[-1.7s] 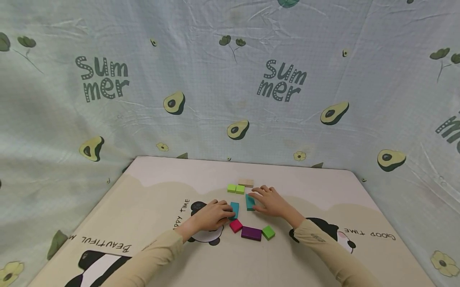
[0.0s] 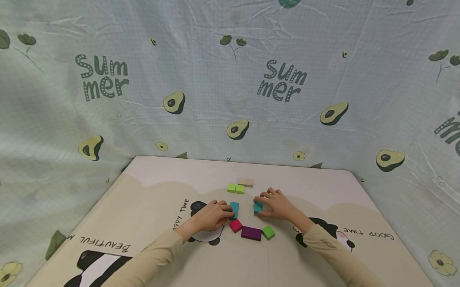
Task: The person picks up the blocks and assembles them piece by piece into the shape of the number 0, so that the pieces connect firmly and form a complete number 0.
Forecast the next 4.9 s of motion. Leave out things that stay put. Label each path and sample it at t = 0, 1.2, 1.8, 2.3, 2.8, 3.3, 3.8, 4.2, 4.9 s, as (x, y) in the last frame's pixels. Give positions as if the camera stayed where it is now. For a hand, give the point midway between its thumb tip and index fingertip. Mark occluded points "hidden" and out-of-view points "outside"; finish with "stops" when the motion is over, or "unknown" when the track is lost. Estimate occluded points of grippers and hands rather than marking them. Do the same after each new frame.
teal rectangular block: (258, 206) (272, 214) (273, 218) stops
right hand: (253, 208) (267, 217) stops

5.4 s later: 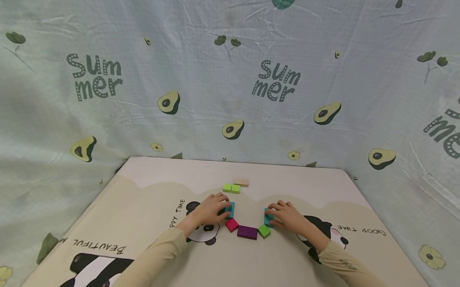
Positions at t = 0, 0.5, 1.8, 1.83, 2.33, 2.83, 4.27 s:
lime green square block: (227, 187) (227, 187) (229, 189) (228, 189) (226, 192) (228, 195) (235, 197)
left hand: (229, 210) (224, 195) (225, 190) (225, 190) (223, 191) (224, 193) (232, 197)

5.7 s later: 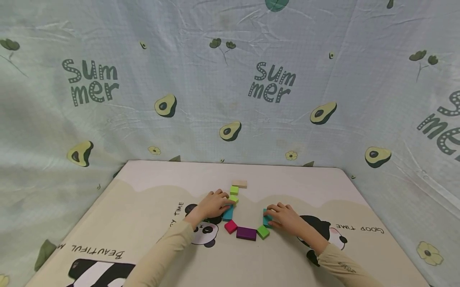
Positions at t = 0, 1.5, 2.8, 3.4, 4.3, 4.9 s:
right hand: (263, 220) (263, 220) (263, 220) (255, 207) (237, 192) (234, 191)

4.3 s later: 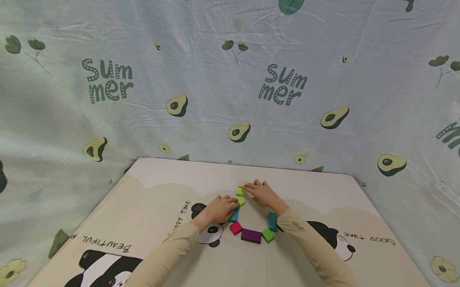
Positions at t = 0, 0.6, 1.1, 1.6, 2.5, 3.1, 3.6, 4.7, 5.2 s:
lime green square block: (240, 191) (240, 192) (242, 193) (248, 195) (258, 199) (269, 203) (271, 204) stops
right hand: (244, 193) (240, 192) (238, 194) (243, 196) (253, 202) (263, 206) stops

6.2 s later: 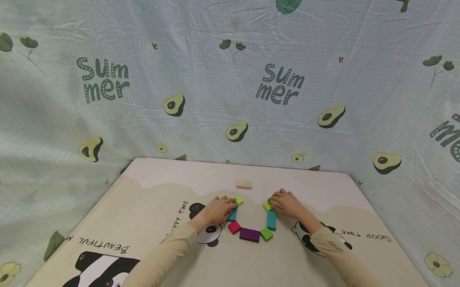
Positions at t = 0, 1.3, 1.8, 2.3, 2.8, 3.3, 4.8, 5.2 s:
plain wooden rectangular block: (244, 185) (244, 185) (244, 185) (244, 185) (244, 185) (244, 185) (250, 191) (253, 194)
left hand: (233, 207) (233, 208) (233, 208) (233, 207) (235, 197) (241, 184) (249, 189) (251, 191)

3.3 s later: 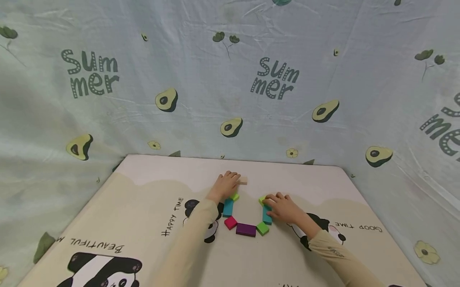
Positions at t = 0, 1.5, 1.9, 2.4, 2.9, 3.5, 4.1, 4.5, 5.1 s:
plain wooden rectangular block: (242, 180) (245, 187) (249, 190) (252, 192) (253, 195) stops
left hand: (236, 180) (245, 185) (246, 187) (250, 190) (251, 194) (250, 196) stops

